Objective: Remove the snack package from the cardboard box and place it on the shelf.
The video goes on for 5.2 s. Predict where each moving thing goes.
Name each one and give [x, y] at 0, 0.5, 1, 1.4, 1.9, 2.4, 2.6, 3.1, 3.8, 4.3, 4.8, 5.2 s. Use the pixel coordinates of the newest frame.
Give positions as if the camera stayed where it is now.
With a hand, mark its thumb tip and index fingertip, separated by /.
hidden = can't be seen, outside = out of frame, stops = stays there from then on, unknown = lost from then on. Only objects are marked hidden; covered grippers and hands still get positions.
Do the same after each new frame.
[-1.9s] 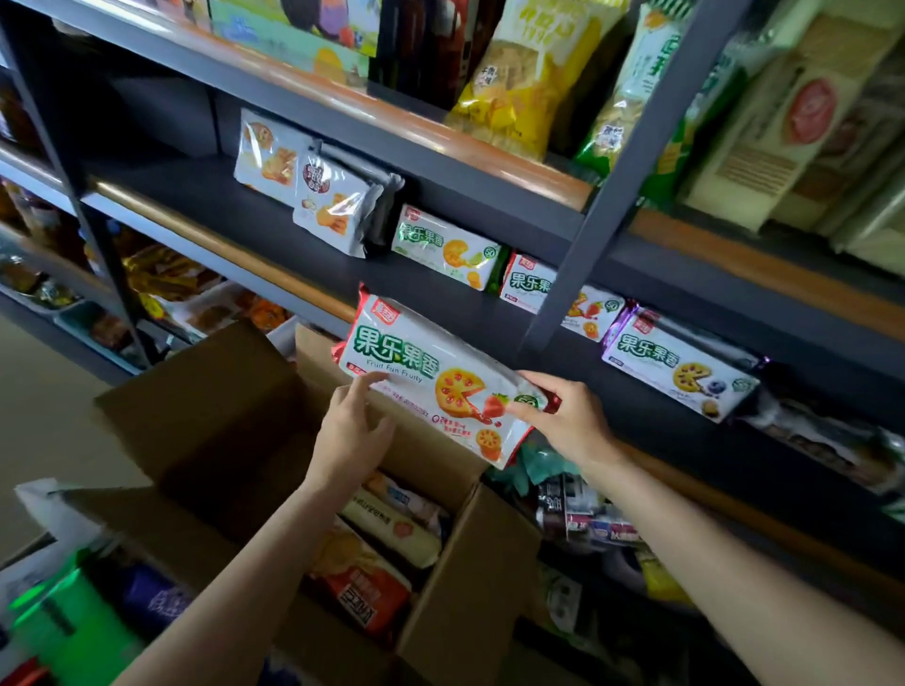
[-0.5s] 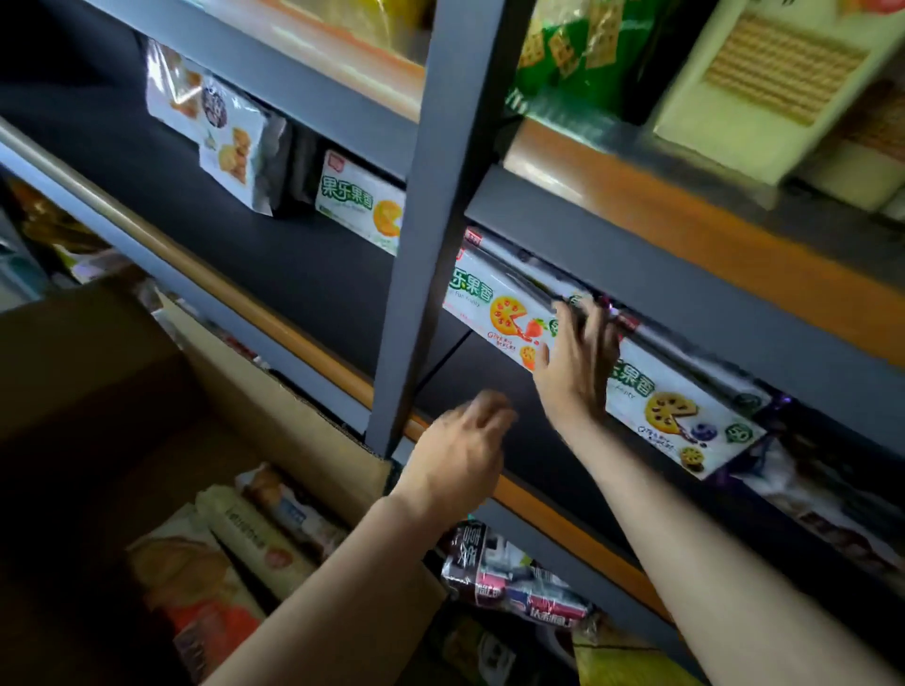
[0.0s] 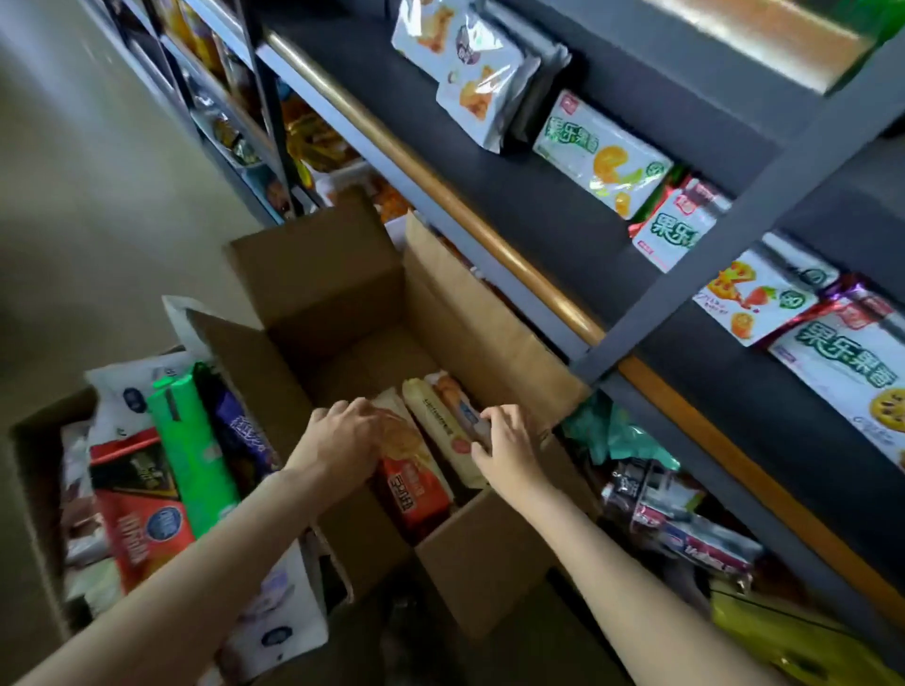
pale yellow soda cracker pack: [443, 430] [434, 413] [443, 303] outside hidden hidden hidden outside outside outside stops
green potato chip pack: [191, 450] [191, 450] [191, 450] [191, 450] [191, 450] [191, 450] [191, 450] [191, 450] [191, 450] [191, 450] [191, 450] [187, 422]
left hand: [388, 433]/[400, 411] [358, 379]/[363, 375] [434, 320]/[428, 307] outside unknown
right hand: [474, 444]/[482, 418] [441, 441]/[459, 409] [453, 317]/[457, 294] outside unknown

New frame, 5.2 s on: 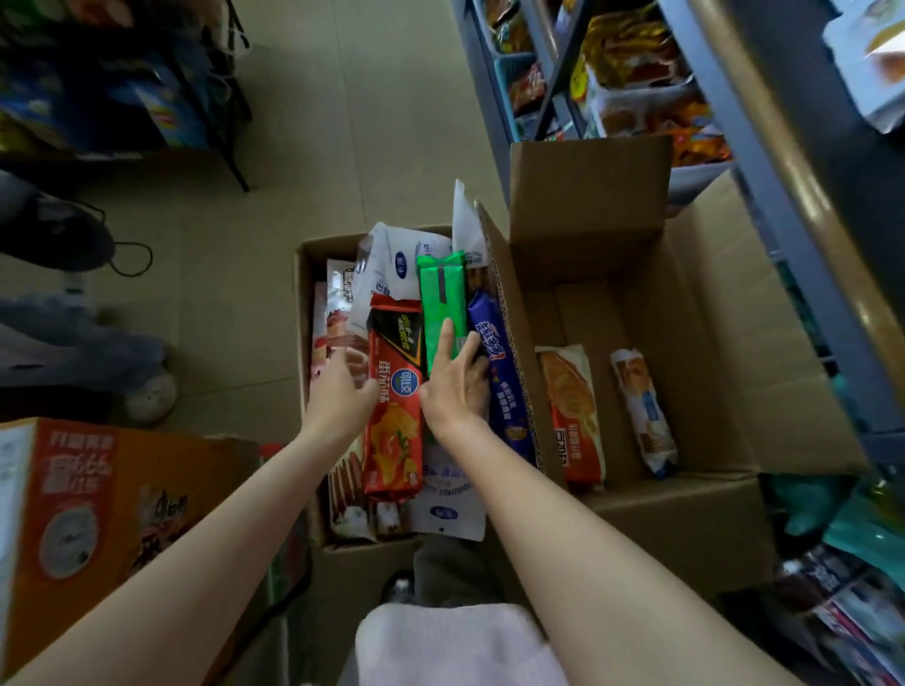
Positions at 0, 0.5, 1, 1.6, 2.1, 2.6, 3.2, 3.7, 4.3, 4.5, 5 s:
green potato chip pack: [444, 308] [654, 387] hidden hidden hidden hidden hidden hidden hidden hidden hidden
red potato chip pack: [394, 399] [394, 399] [394, 399] [394, 399] [394, 399] [394, 399] [394, 399] [394, 399] [394, 399] [397, 389] [424, 315]
left hand: [374, 373]/[372, 359] [629, 306]/[625, 338] unknown
right hand: [428, 379]/[453, 314] [646, 396]/[676, 333] unknown

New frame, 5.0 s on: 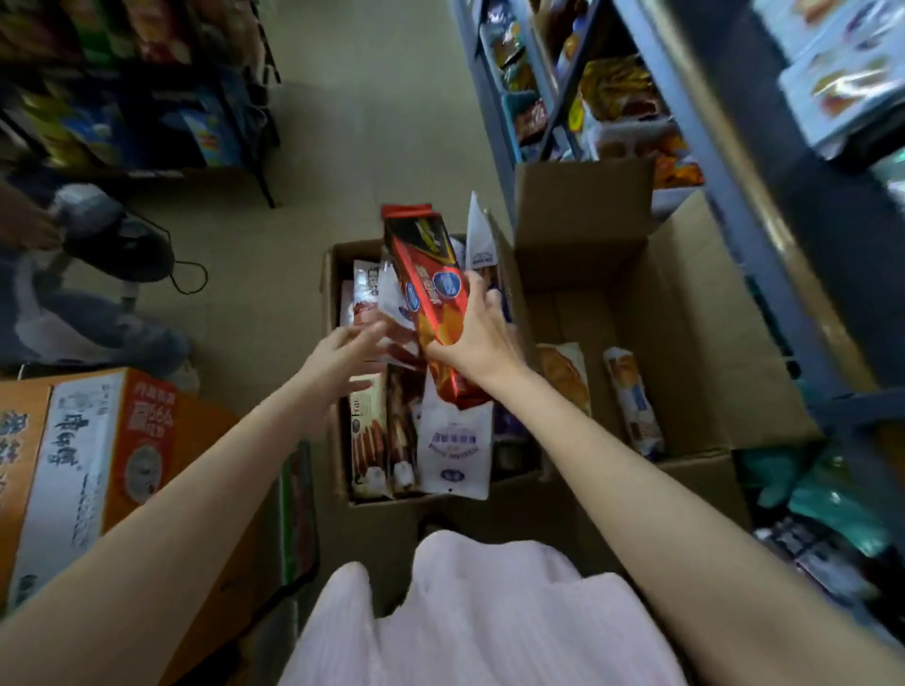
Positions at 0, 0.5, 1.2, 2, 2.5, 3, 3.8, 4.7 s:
red potato chip pack: [437, 301] outside hidden hidden hidden hidden hidden hidden
white K3 guoba pouch: [457, 438] [457, 438] hidden hidden hidden hidden [449, 433] [461, 243]

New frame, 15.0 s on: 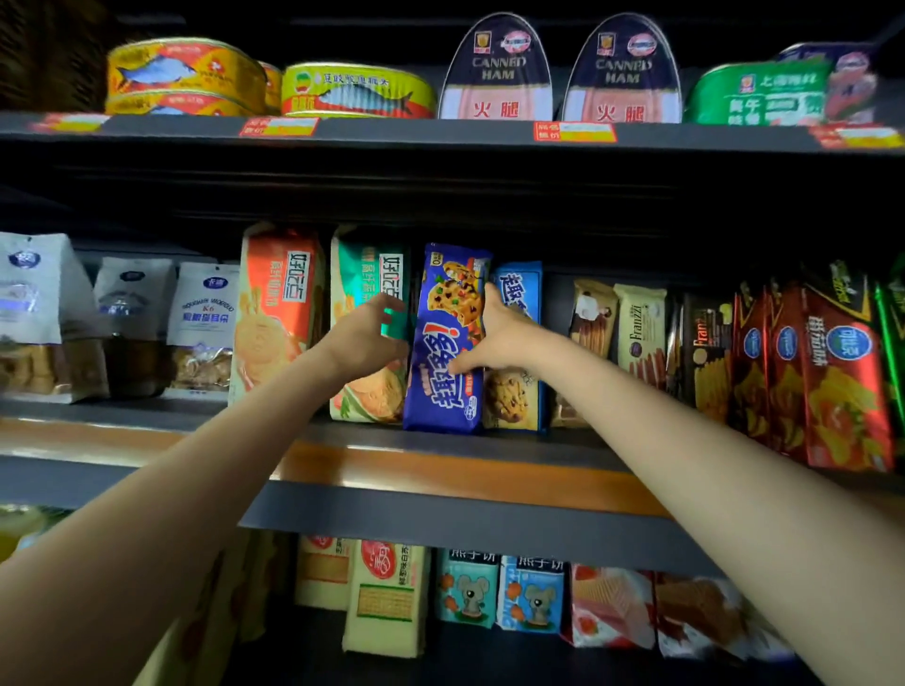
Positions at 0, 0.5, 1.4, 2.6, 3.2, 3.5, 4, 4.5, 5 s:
purple chocolate chip cookie pack: [448, 339] [386, 344] stops
white K6 cat-ear snack pouch: hidden hidden hidden hidden outside outside outside [119, 287] [147, 330]
left hand: [407, 345]/[404, 305] outside unknown
right hand: [445, 368]/[487, 282] outside unknown

